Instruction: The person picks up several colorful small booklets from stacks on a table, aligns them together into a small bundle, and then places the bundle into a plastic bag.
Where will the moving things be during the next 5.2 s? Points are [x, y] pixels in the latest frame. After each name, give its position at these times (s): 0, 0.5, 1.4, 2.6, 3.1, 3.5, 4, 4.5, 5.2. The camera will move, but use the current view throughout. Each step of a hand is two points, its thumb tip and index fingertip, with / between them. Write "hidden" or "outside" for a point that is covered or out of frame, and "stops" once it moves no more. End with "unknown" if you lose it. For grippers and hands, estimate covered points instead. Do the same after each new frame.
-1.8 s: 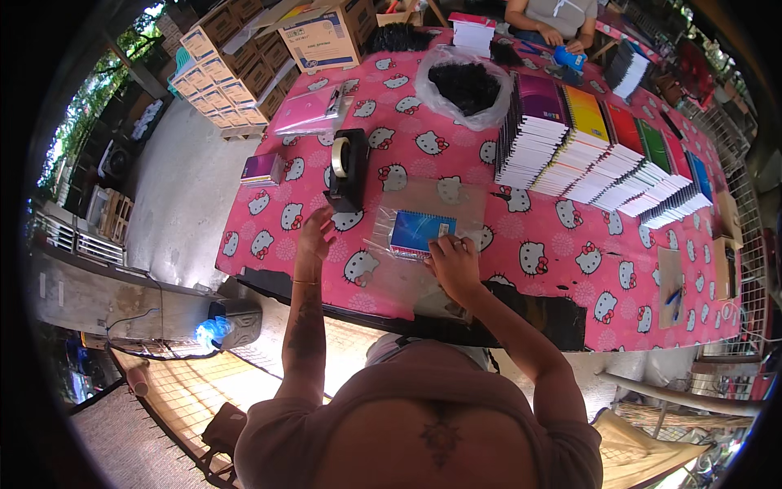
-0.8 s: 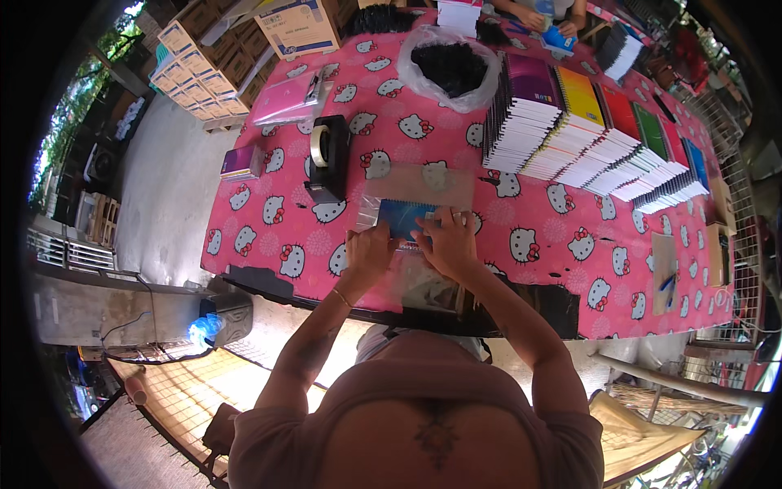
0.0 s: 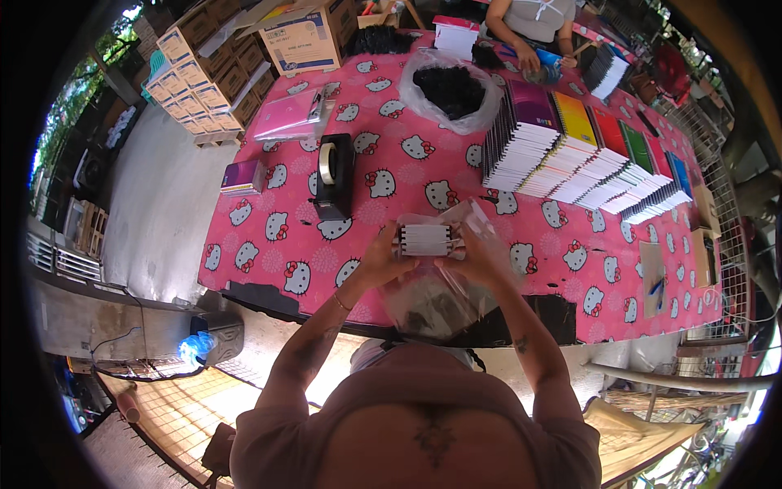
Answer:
bundle of small spiral booklets: [425, 240] [420, 244] [431, 248] [423, 252] [422, 256] [423, 258] [424, 249] [425, 244] [418, 247]
clear plastic wrapper: [462, 226] [420, 231] [437, 234] [425, 243] [426, 241] [424, 243] stops
left hand: [412, 261]/[408, 221] [326, 199]/[328, 196] [395, 234]/[402, 233] [414, 255]/[422, 229] [428, 238]/[425, 218] [414, 258]/[415, 242] [410, 221]/[401, 203] [325, 214]/[329, 215] [423, 224]/[421, 227]
right hand: [436, 264]/[449, 218] [420, 264]/[418, 246] [444, 267]/[464, 234] [435, 265]/[431, 240] [428, 258]/[433, 241] [431, 252]/[429, 240] [432, 240]/[446, 216] stops

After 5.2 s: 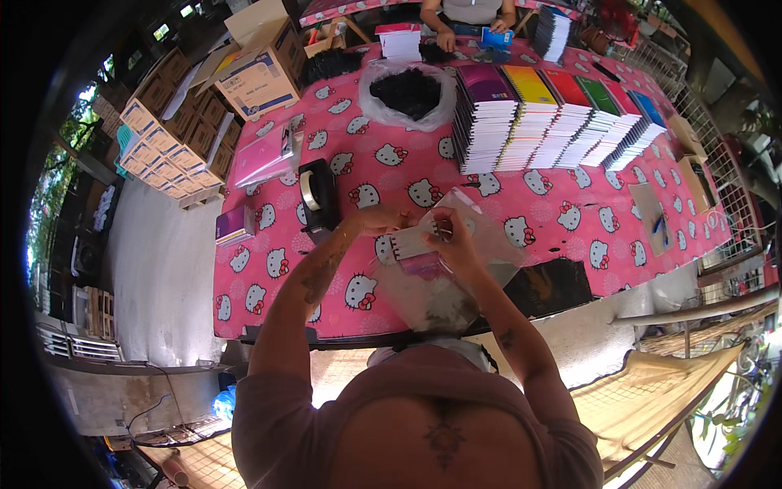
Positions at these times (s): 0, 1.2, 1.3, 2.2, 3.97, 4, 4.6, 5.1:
bundle of small spiral booklets: [417, 247] [402, 253] [400, 258] [403, 257] [409, 265] [408, 265] [413, 257] [411, 255]
clear plastic wrapper: [417, 240] [400, 246] [398, 251] [393, 250] [407, 259] [406, 259] [411, 250] [407, 249]
left hand: [416, 224]/[415, 228] [370, 241]/[368, 226] [357, 233]/[359, 219] [317, 238]/[313, 240] [402, 273]/[397, 250] [402, 273]/[397, 253] [407, 248]/[400, 237] [321, 219]/[319, 220]
right hand: [424, 236]/[433, 213] [419, 235]/[417, 219] [416, 231]/[413, 220] [380, 278]/[380, 258] [417, 276]/[405, 240] [416, 276]/[405, 242] [412, 247]/[417, 224] [414, 247]/[417, 232]

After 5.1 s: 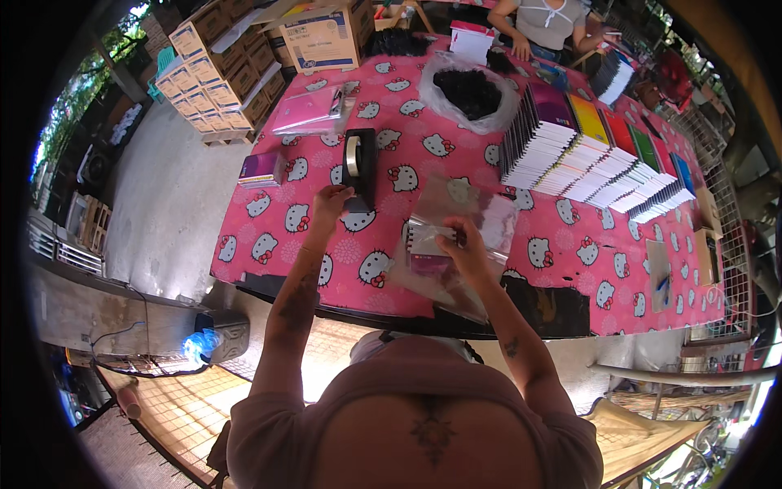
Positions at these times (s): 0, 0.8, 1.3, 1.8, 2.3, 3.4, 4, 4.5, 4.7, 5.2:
bundle of small spiral booklets: [431, 246] [425, 245] [431, 247] [431, 247] [422, 239] [254, 154] [299, 145] stops
clear plastic wrapper: [429, 238] [425, 237] [431, 241] [432, 241] [423, 231] [254, 154] [299, 145] stops
blue spiral booklet: hidden hidden hidden hidden [682, 170] [682, 170] [682, 170] [702, 227] [628, 272] [635, 277]
blue spiral booklet: hidden hidden hidden hidden hidden hidden hidden [687, 171] [689, 203] [626, 270]
green spiral booklet: hidden hidden hidden hidden [642, 146] [642, 146] [642, 146] [642, 146] [642, 146] [670, 158]
left hand: [349, 187]/[346, 188] [347, 197]/[349, 196] [424, 236]/[419, 226] [440, 204]/[432, 193] [403, 263]/[391, 230] [243, 157]/[244, 163] [558, 152]/[561, 123] [676, 184]/[684, 173] [668, 211]/[680, 210] [647, 180]/[655, 160]
right hand: [438, 238]/[445, 225] [435, 239]/[443, 226] [437, 240]/[445, 226] [450, 242]/[461, 222] [431, 259]/[436, 230] [470, 271]/[492, 242] [644, 212]/[666, 195] [691, 250]/[697, 240] [613, 298]/[616, 286] [664, 181]/[666, 168]

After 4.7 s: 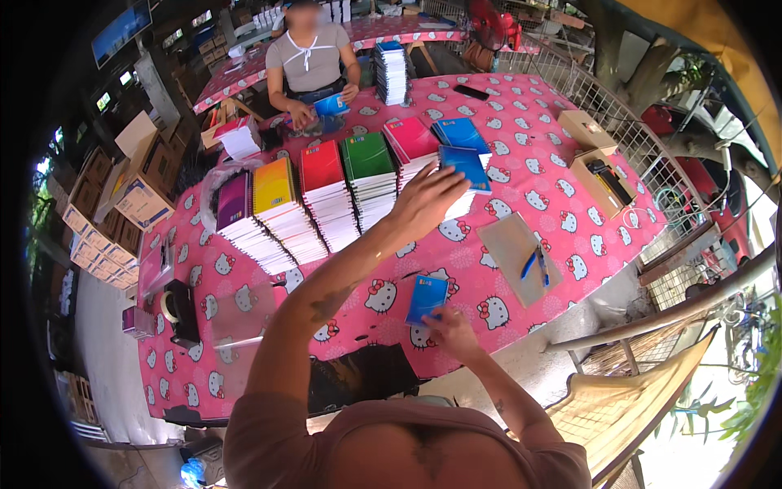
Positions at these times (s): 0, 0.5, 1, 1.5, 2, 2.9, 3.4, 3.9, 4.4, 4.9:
blue spiral booklet: [464, 169] [405, 308] hidden hidden hidden hidden hidden hidden hidden hidden
pink spiral booklet: [412, 138] [411, 134] [411, 311] [411, 311] hidden hidden hidden hidden hidden hidden
green spiral booklet: [367, 155] [365, 151] [383, 335] [365, 350] [365, 350] hidden hidden hidden hidden hidden
red spiral booklet: [321, 165] [321, 165] [321, 165] [300, 190] [417, 315] hidden hidden hidden hidden hidden
yellow spiral booklet: [272, 185] [272, 185] [272, 185] [253, 197] [371, 319] stops
purple spiral booklet: [233, 199] [233, 199] [233, 199] [233, 199] [233, 199] [224, 205] [227, 198] [392, 312] [427, 313] [476, 289]
yellow spiral booklet: hidden hidden hidden hidden [263, 191] [263, 191] [263, 191] [263, 191] [281, 223] [403, 312]
left hand: [447, 196]/[464, 184] [383, 187]/[375, 158] [411, 296]/[393, 297] [256, 225]/[259, 201] [389, 270]/[384, 243] [256, 229]/[244, 198] [221, 217]/[214, 206] [394, 296]/[392, 284] [272, 232]/[267, 215] [401, 342]/[411, 320]
right hand: [441, 327]/[433, 315] [429, 161]/[421, 145] [423, 269]/[422, 258] [329, 226]/[310, 211] [412, 221]/[413, 189] [437, 291]/[445, 278] [420, 309]/[435, 285] [387, 339]/[390, 309] [441, 297]/[438, 286] [491, 282]/[493, 268]

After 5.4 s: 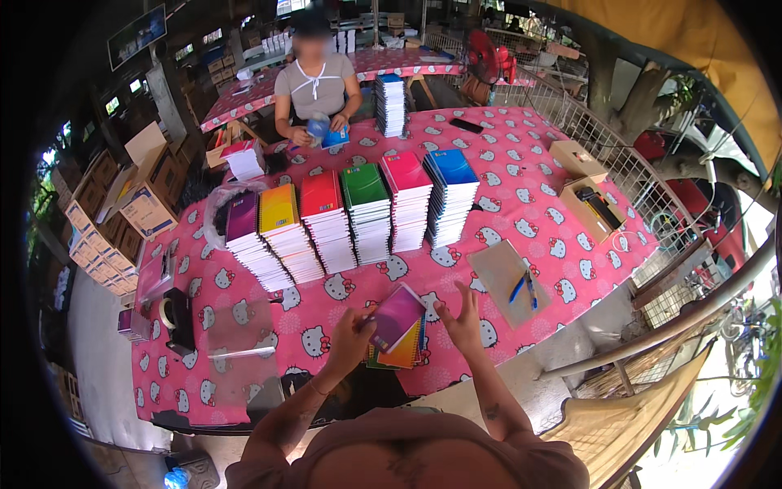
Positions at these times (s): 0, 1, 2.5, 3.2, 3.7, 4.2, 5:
clear plastic wrapper: [242, 351] [242, 351] [242, 351] [242, 351] [242, 351] [244, 379] [223, 362]
blue spiral booklet: [346, 341] [235, 388] [247, 388] [250, 347] [247, 346] [246, 348] [240, 346]
purple spiral booklet: [396, 317] [203, 367] hidden hidden hidden hidden hidden
left hand: [375, 329]/[368, 311] [242, 394]/[221, 365] [250, 395]/[230, 358] [236, 338]/[235, 352] [215, 341]/[231, 349] [201, 385]/[200, 381] [217, 347]/[216, 346]
right hand: [432, 309]/[452, 286] [247, 395]/[249, 348] [251, 400]/[250, 363] [275, 352]/[279, 326] [270, 342]/[272, 340] [278, 397]/[273, 390] [232, 379]/[228, 359]

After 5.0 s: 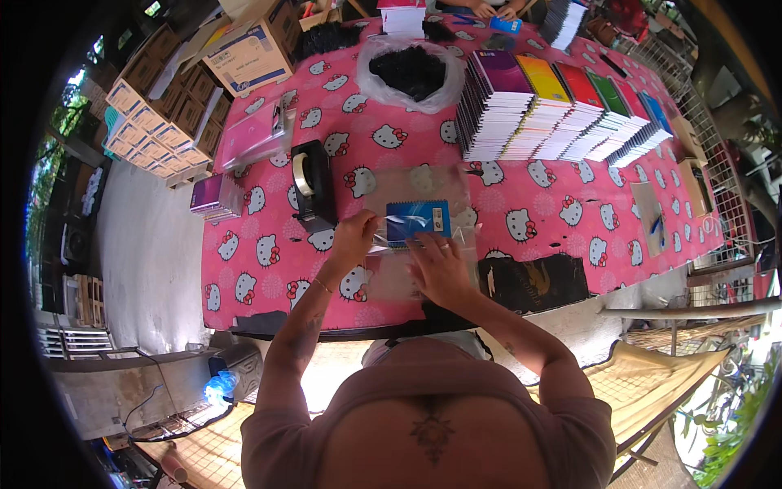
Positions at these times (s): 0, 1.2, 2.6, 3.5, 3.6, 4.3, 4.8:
clear plastic wrapper: [409, 242] [432, 257] [339, 264] [374, 258] [378, 256] [409, 251] [422, 283]
left hand: [378, 222]/[374, 221] [412, 206]/[416, 199] [305, 209]/[307, 209] [318, 238]/[317, 239] [340, 233]/[340, 235] [439, 247]/[432, 233] [320, 213]/[310, 204]
right hand: [412, 265]/[413, 238] [414, 264]/[403, 239] [437, 248]/[431, 225] [432, 247]/[428, 227] [433, 248]/[430, 228] [416, 198]/[413, 192] [450, 229]/[441, 210]

